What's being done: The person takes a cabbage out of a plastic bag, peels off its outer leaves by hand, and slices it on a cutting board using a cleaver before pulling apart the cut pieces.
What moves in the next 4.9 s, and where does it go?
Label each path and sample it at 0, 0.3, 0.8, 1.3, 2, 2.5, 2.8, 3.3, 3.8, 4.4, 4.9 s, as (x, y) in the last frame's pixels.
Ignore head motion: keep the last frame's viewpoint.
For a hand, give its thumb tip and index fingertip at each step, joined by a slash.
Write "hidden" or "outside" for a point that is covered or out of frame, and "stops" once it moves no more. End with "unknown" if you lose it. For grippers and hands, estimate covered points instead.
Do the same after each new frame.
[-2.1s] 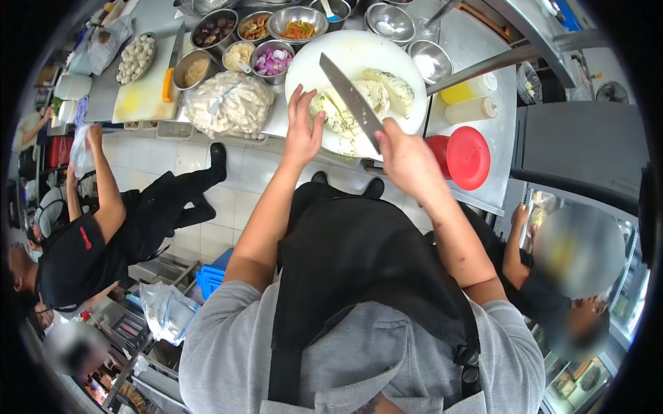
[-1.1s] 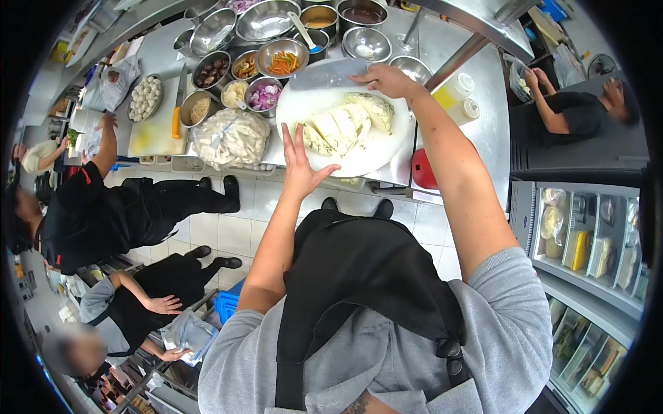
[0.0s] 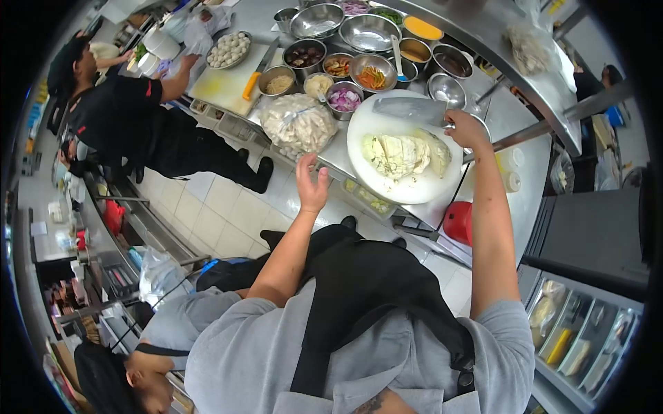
steel cleaver: (414, 111) (403, 112) (406, 175) (404, 208) (290, 339) (283, 371) (268, 368) (279, 375) (281, 367) (320, 291) (419, 112)
left hand: (326, 168)/(316, 154) (364, 172)/(350, 143) (452, 216)/(451, 163) (459, 229)/(446, 199) (318, 316)/(277, 325) (299, 369)/(279, 383) (311, 373)/(305, 380) (300, 366)/(277, 375) (295, 369)/(274, 382) (324, 355)/(319, 355) (326, 305)/(319, 305)
right hand: (446, 133)/(447, 122) (446, 138)/(446, 124) (464, 195)/(461, 182) (469, 216)/(460, 203) (311, 319)/(304, 320) (285, 362)/(284, 361) (270, 361)/(267, 358) (275, 368)/(280, 366) (272, 363)/(279, 361) (351, 282)/(351, 271) (451, 135)/(440, 122)

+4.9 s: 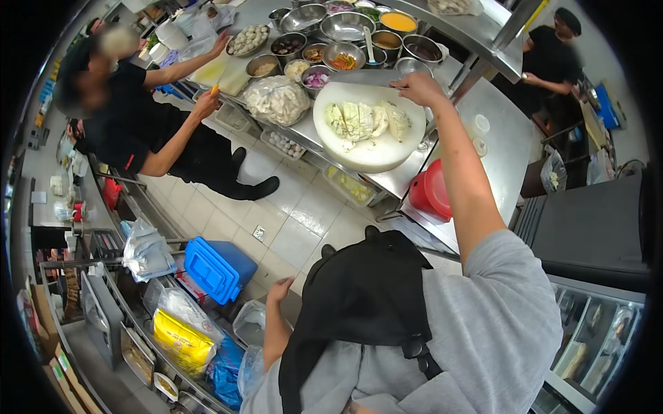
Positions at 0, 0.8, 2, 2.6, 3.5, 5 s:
bunch of sliced cabbage: (355, 120) (362, 114) (344, 102) (342, 97) (323, 104) (294, 182)
left hand: (291, 275)/(286, 278) (367, 127)/(327, 102) (343, 97)/(344, 94) (332, 93)/(349, 92) (300, 89)/(325, 87) (267, 170)/(299, 157)
right hand: (402, 96)/(392, 85) (376, 124)/(382, 129) (343, 94)/(358, 95) (330, 95)/(348, 84) (348, 128)/(378, 112) (334, 158)/(358, 122)

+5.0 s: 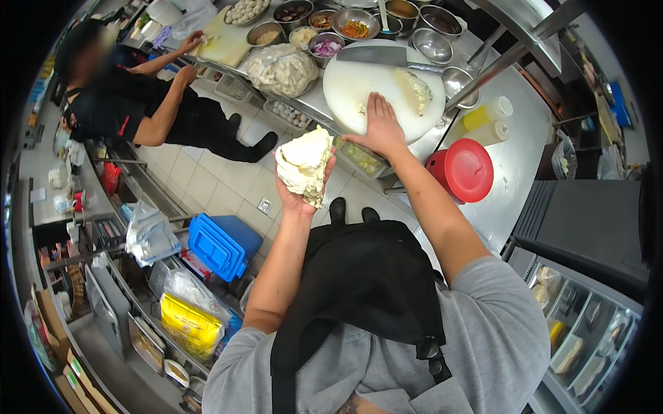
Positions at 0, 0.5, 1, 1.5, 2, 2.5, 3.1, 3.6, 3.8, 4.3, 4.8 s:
bunch of sliced cabbage: (305, 164) (333, 191) (361, 195) (342, 209) (347, 287) (328, 330) (305, 287) (311, 288) (306, 294) (311, 328) (322, 318)
small pale cabbage piece: hidden hidden (312, 214) (312, 214) (312, 214) (312, 214) (307, 216) (316, 220) (308, 237) (306, 343) (334, 299)
left hand: (274, 152)/(310, 135) (298, 184)/(331, 163) (329, 189)/(356, 171) (312, 213)/(335, 186) (326, 296)/(337, 276) (314, 343)/(322, 315) (298, 300)/(302, 281) (301, 301)/(307, 279) (294, 307)/(300, 282) (289, 336)/(296, 311) (300, 332)/(308, 305)
right hand: (347, 135)/(374, 96) (353, 137)/(353, 121) (349, 131)/(361, 130) (350, 144)/(366, 146) (349, 246)/(355, 249) (268, 316)/(262, 310) (312, 219)/(303, 216) (317, 221)/(311, 217) (310, 242)/(302, 236) (318, 347)/(294, 346) (336, 315)/(328, 293)

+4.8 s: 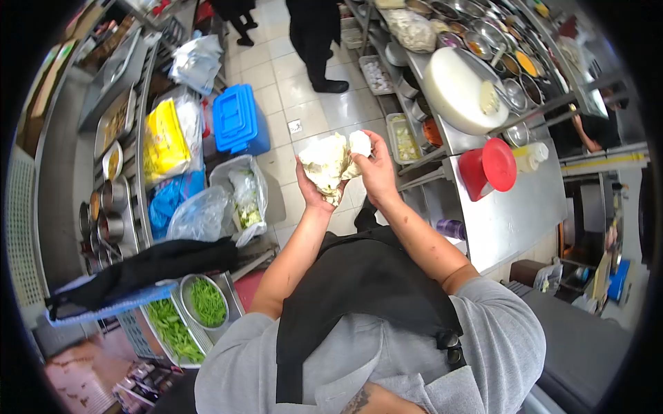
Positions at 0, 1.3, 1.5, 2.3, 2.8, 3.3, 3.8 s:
bunch of sliced cabbage: (325, 164) (421, 84) (425, 84) (425, 86) (458, 146) (522, 249) (553, 281)
small pale cabbage piece: (359, 144) (448, 85) (455, 83) (453, 88) (492, 160) (531, 261) (560, 295)
left hand: (296, 158)/(325, 142) (397, 66)/(425, 67) (402, 65)/(429, 67) (411, 71)/(436, 74) (444, 120)/(469, 131) (526, 225)/(535, 239) (558, 264)/(562, 273)
right hand: (353, 155)/(361, 132) (450, 85)/(453, 81) (459, 84)/(458, 80) (457, 89)/(454, 87) (494, 154)/(496, 148) (538, 265)/(537, 254) (562, 295)/(565, 291)

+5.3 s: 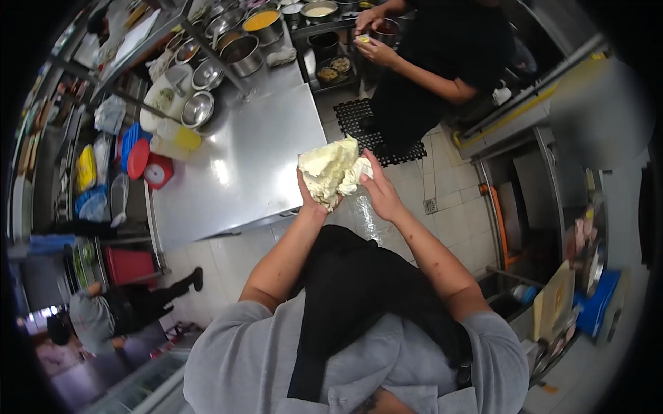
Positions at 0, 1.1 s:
bunch of sliced cabbage: (329, 171) (268, 130)
small pale cabbage piece: (363, 169) (285, 112)
left hand: (299, 156)/(336, 145) (244, 138)/(258, 114)
right hand: (363, 176)/(368, 152) (287, 115)/(282, 115)

